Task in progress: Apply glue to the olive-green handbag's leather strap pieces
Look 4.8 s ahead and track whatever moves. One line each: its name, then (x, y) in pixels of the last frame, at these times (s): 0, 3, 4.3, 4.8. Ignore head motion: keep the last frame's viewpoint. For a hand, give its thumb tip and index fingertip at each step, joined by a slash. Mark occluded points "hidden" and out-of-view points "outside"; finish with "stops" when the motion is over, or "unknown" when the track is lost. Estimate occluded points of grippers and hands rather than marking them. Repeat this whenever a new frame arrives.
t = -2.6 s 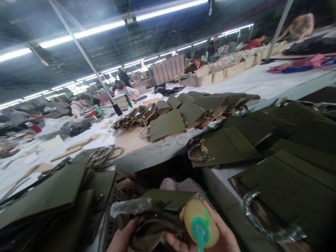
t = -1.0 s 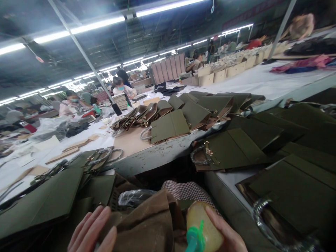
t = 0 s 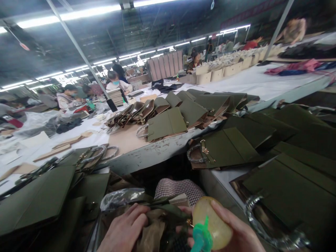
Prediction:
yellowish glue squeeze bottle with green nozzle: (211, 225) (194, 222) hidden (215, 190)
olive-green handbag with plastic-wrapped handles: (152, 225) (156, 216) (151, 212) (144, 210)
left hand: (141, 233)/(148, 225) (148, 214)/(150, 215) (147, 211)/(146, 216) unknown
right hand: (206, 201)/(191, 205) (202, 204)/(181, 208) unknown

